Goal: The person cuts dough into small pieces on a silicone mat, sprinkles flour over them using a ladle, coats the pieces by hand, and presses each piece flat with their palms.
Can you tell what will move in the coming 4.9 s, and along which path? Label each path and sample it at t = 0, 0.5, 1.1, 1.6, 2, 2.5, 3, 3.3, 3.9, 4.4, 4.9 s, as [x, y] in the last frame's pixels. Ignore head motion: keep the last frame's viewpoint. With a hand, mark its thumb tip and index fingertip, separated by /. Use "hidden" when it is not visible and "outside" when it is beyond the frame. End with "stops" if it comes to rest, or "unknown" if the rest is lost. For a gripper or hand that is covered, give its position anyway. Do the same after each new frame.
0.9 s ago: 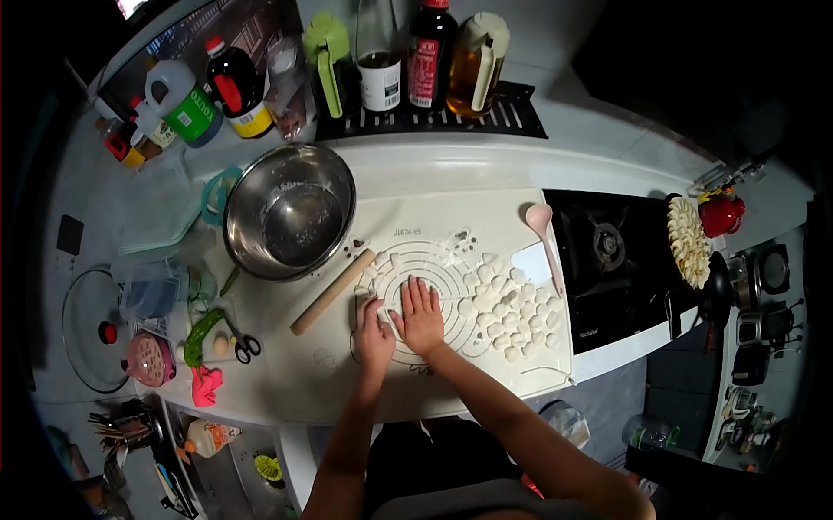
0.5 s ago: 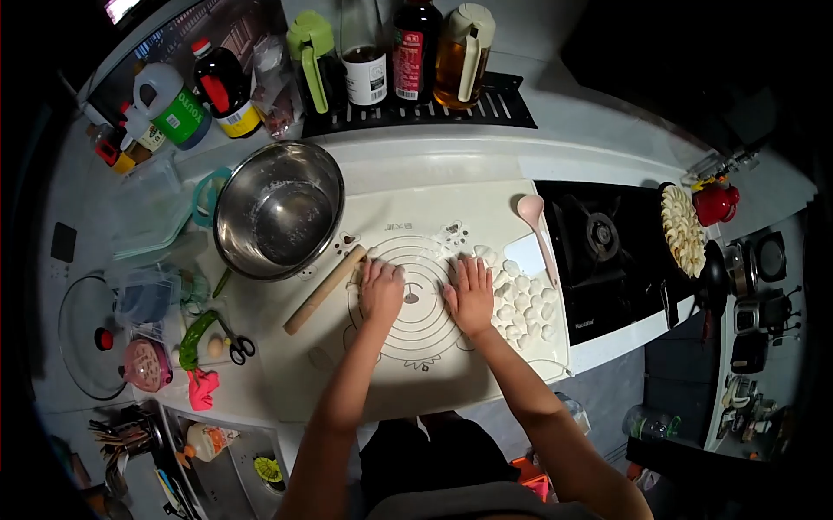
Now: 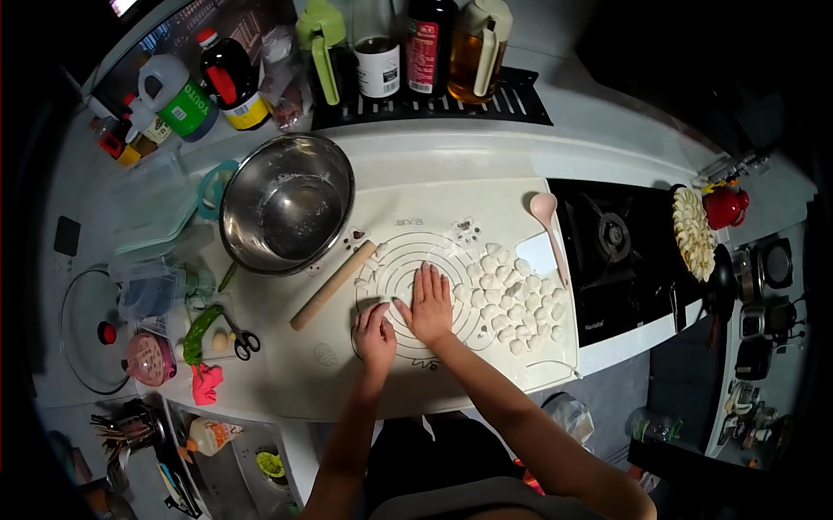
wooden rolling pin: [333, 285] [333, 285] [333, 285] [333, 285] [333, 285] [357, 309] [344, 301] stops
left hand: [382, 319]/[385, 305] [405, 299]/[412, 286] [433, 310]/[426, 281] [388, 314]/[378, 290] [392, 264]/[379, 240] [400, 309]/[403, 297] [385, 307]/[382, 294] [386, 309]/[379, 298] [417, 316]/[410, 302] [414, 315]/[406, 300] [393, 317]/[384, 301]
right hand: [399, 299]/[420, 269] [449, 284]/[460, 260] [454, 302]/[459, 283] [402, 291]/[417, 263] [447, 280]/[461, 254] [428, 306]/[430, 290] [397, 288]/[416, 258] [412, 292]/[416, 264] [444, 308]/[449, 288] [419, 301]/[424, 279] [429, 284]/[441, 257]

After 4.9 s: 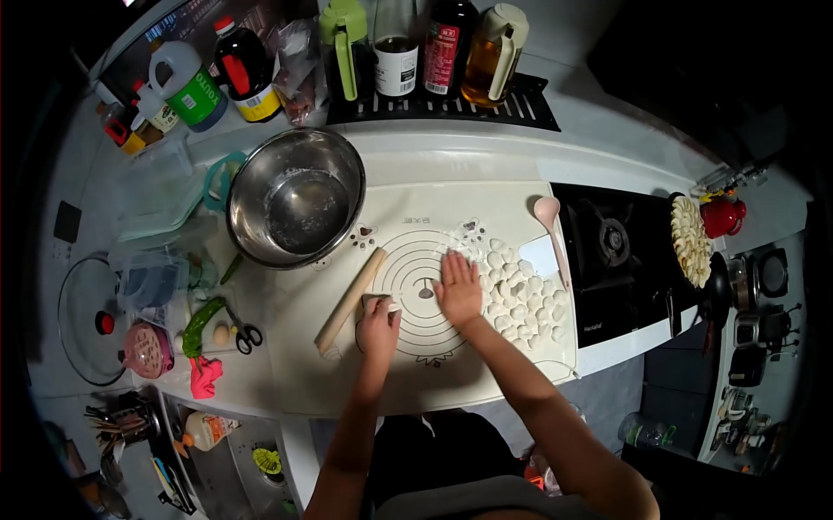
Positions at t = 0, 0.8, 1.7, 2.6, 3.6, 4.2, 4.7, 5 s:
wooden rolling pin: [351, 299] [351, 299] [351, 299] [351, 299] [351, 299] [383, 319] [454, 335] [451, 336]
bunch of small white dough pieces: [518, 298] [518, 298] [511, 280] [453, 246] [417, 247] stops
left hand: [398, 314]/[390, 298] [380, 318]/[378, 299] [502, 336]/[512, 305] [432, 291]/[435, 266] [418, 300]/[432, 283] [390, 335]/[385, 315] [464, 342]/[468, 328] [429, 301]/[426, 293]
right hand: [434, 282]/[447, 255] [392, 293]/[409, 263] [525, 318]/[542, 305] [497, 270]/[512, 253] [492, 267]/[505, 247] [550, 269]/[560, 256] [509, 305]/[509, 290] [474, 353]/[470, 337]

